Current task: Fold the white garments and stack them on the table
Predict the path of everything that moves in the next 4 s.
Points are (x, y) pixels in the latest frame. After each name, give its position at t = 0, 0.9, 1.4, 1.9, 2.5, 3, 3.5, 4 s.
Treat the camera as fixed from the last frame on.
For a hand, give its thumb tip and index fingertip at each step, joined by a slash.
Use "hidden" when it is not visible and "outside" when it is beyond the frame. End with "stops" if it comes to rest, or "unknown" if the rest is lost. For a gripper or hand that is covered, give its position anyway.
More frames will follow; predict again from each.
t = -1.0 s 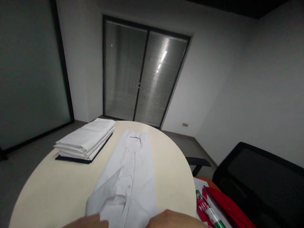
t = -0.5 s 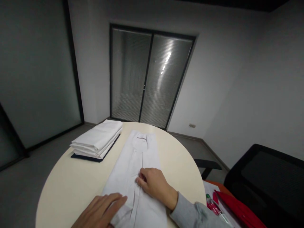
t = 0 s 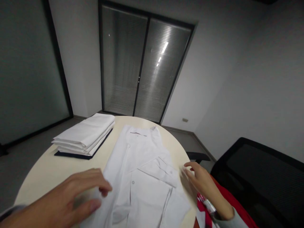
white button-up shirt: (140, 177) (139, 181) (147, 173) (146, 164) (141, 170) (134, 172) (136, 174) (142, 169)
left hand: (108, 181)/(115, 177) (109, 175)/(112, 166) (144, 138)/(145, 134) (151, 139)/(150, 135) (114, 210)/(128, 191) unknown
right hand: (185, 169)/(183, 167) (159, 196)/(151, 178) (159, 196)/(152, 185) (153, 183)/(147, 174) (148, 178)/(144, 167) (115, 170)/(110, 165) (165, 135)/(161, 128) (158, 140)/(154, 140)

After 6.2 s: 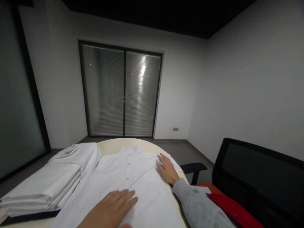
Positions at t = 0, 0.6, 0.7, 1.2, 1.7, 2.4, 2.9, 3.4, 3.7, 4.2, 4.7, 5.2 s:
white button-up shirt: (128, 199) (129, 206) (129, 208) (126, 218) (119, 215) (120, 217) (129, 214) (129, 215) (127, 218) (125, 215) (128, 208) (124, 212)
left hand: (129, 222)/(140, 197) (131, 215)/(138, 194) (131, 215)/(138, 195) (130, 215)/(136, 195) (129, 215)/(137, 195) (110, 194)/(128, 179) (113, 212)/(116, 212) (109, 207)/(107, 208) (100, 209)/(97, 209) (123, 224)/(128, 197) (119, 220)/(128, 196) (118, 223)/(126, 196)
right hand: (160, 165)/(159, 158) (166, 162)/(161, 156) (161, 159)/(155, 153) (165, 166)/(167, 165) (159, 138)/(157, 137) (161, 186)/(155, 174) (169, 178)/(168, 178) (172, 182)/(170, 181) (172, 181)/(170, 180) (160, 164)/(164, 165) (159, 164)/(162, 162) (146, 172)/(147, 164)

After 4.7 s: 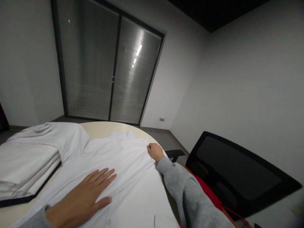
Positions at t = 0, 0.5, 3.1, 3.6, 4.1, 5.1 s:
white button-up shirt: (116, 187) (116, 192) (115, 196) (117, 194) (121, 191) (117, 188)
left hand: (109, 199)/(118, 177) (108, 201)/(117, 178) (35, 171)/(45, 156) (36, 110)/(31, 112) (173, 187)/(171, 170) (67, 168)/(73, 168)
right hand: (148, 148)/(151, 147) (136, 156)/(137, 148) (141, 154)/(141, 147) (141, 153)/(141, 147) (159, 139)/(155, 142) (157, 177)/(156, 171)

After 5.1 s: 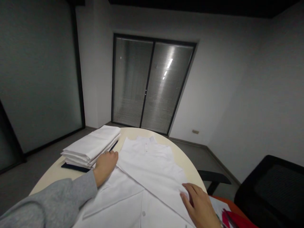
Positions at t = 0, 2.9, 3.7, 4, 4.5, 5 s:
white button-up shirt: (143, 190) (150, 177) (148, 177) (148, 176) (150, 181) (150, 182)
left hand: (112, 158)/(114, 159) (142, 141)/(141, 137) (142, 140)/(142, 138) (142, 141)/(144, 140) (143, 140)/(147, 138) (148, 140)/(149, 141)
right hand: (183, 194)/(182, 187) (170, 176)/(168, 170) (160, 143)/(162, 144) (161, 142)/(162, 143) (161, 143)/(163, 145) (161, 141)/(159, 138)

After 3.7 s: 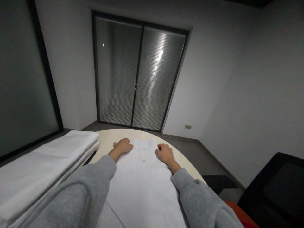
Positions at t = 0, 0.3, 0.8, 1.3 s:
white button-up shirt: (140, 196) (141, 194) (143, 204) (143, 207)
left hand: (130, 147)/(130, 143) (131, 147)/(133, 145) (131, 147)/(137, 143) (138, 147)/(140, 147)
right hand: (154, 148)/(157, 149) (156, 147)/(157, 147) (156, 149)/(158, 151) (155, 146)/(153, 143)

